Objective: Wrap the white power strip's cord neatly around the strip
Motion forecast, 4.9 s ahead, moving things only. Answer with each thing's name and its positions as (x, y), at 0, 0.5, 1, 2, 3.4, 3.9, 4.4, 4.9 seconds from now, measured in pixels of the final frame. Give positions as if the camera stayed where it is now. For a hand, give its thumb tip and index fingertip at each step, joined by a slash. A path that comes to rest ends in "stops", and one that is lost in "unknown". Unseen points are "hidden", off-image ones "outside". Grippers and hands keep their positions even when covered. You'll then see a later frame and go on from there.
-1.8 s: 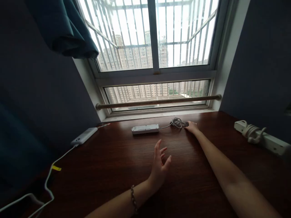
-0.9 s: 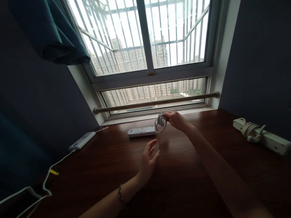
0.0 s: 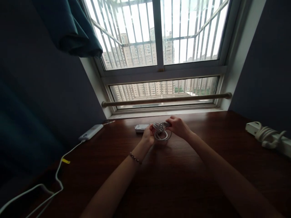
left hand: (154, 124)/(157, 124) (160, 127)/(159, 127) (158, 127)/(157, 129) (159, 128)/(160, 127) (160, 128)/(159, 128) (161, 128)/(159, 127) (163, 127)/(160, 125) (162, 125)/(158, 125)
right hand: (166, 127)/(166, 124) (169, 128)/(163, 125) (167, 131)/(162, 127) (166, 128)/(165, 123) (160, 133)/(160, 127) (161, 130)/(160, 128) (164, 127)/(163, 129) (162, 126)/(161, 127)

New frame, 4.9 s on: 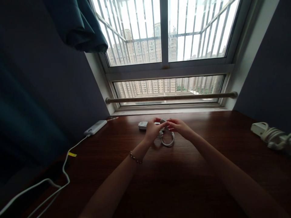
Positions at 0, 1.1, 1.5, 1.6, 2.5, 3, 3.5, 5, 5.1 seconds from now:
white power strip with blue sockets and cord: (145, 125) (152, 126) (152, 126) (153, 125) (146, 125) (152, 126) (151, 127) (155, 127) (155, 127)
left hand: (167, 123)/(163, 122) (160, 144)/(156, 131) (163, 143)/(158, 130) (166, 138)/(161, 125) (166, 123)/(165, 118) (168, 135)/(166, 137) (171, 136)/(169, 134) (173, 137)/(171, 137) (171, 135)/(170, 136)
right hand: (167, 124)/(166, 124) (182, 111)/(183, 106) (173, 119)/(174, 115) (171, 121)/(171, 116) (173, 127)/(172, 129) (170, 131)/(169, 130) (170, 133)/(168, 133) (185, 132)/(182, 129) (188, 131)/(185, 129)

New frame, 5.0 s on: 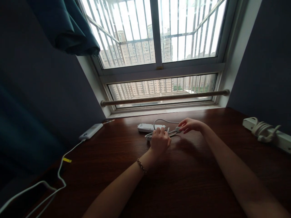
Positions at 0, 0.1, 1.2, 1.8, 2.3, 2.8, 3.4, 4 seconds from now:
white power strip with blue sockets and cord: (151, 128) (151, 128) (148, 128) (151, 128) (151, 129) (149, 131) (155, 132) (148, 130)
left hand: (168, 136)/(166, 136) (166, 135)/(165, 135) (165, 128)/(162, 122) (160, 131)/(159, 133) (135, 108)/(135, 113) (144, 111)/(143, 114) (163, 127)/(163, 122) (176, 143)/(182, 138)
right hand: (180, 130)/(178, 128) (183, 130)/(180, 127) (250, 79)/(277, 66) (290, 73)/outside (259, 89)/(258, 81) (175, 131)/(177, 128) (166, 124)/(168, 125) (198, 94)/(198, 89)

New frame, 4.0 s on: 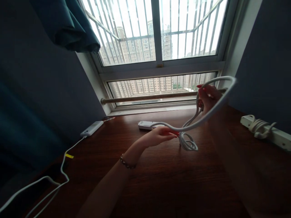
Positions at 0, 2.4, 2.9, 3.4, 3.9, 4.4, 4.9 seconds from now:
white power strip with blue sockets and cord: (149, 125) (119, 128) (120, 130) (123, 126) (128, 124) (137, 123) (148, 115)
right hand: (198, 90)/(198, 87) (207, 125)/(206, 117) (204, 104)/(202, 108) (202, 135)/(204, 134) (206, 136)/(206, 134) (217, 136)/(218, 137) (167, 130)/(165, 124)

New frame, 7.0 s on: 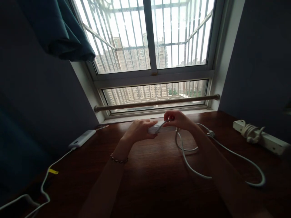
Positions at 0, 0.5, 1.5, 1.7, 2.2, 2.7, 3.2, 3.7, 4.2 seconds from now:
white power strip with blue sockets and cord: (159, 127) (166, 126) (151, 124) (152, 130) (165, 137) (164, 118) (143, 119) (155, 122) (153, 126)
left hand: (156, 135)/(159, 122) (159, 136)/(160, 114) (153, 129)/(145, 125) (154, 135)/(148, 132) (156, 136)/(161, 134) (156, 128)/(155, 113) (148, 121)/(147, 119) (149, 135)/(151, 128) (149, 124)/(155, 120)
right hand: (162, 126)/(166, 121) (158, 120)/(158, 126) (155, 130)/(159, 130) (156, 128)/(160, 127) (160, 124)/(162, 123) (160, 117)/(162, 122) (162, 130)/(165, 132) (160, 129)/(161, 131) (163, 136)/(158, 129)

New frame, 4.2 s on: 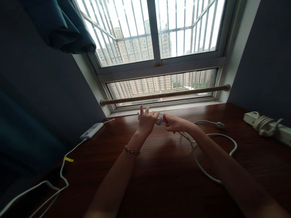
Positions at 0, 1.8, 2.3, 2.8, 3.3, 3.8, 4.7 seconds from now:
white power strip with blue sockets and cord: (158, 119) (168, 105) (138, 96) (95, 95) (121, 93) (151, 107) (172, 132)
left hand: (154, 116)/(160, 113) (163, 117)/(162, 115) (134, 100)/(140, 101) (90, 97)/(103, 97) (116, 97)/(124, 97) (152, 114)/(148, 105) (166, 127)/(167, 128)
right hand: (168, 128)/(163, 122) (167, 110)/(167, 113) (173, 135)/(170, 130) (187, 126)/(189, 125) (157, 116)/(153, 118) (170, 113)/(172, 115) (168, 128)/(172, 122)

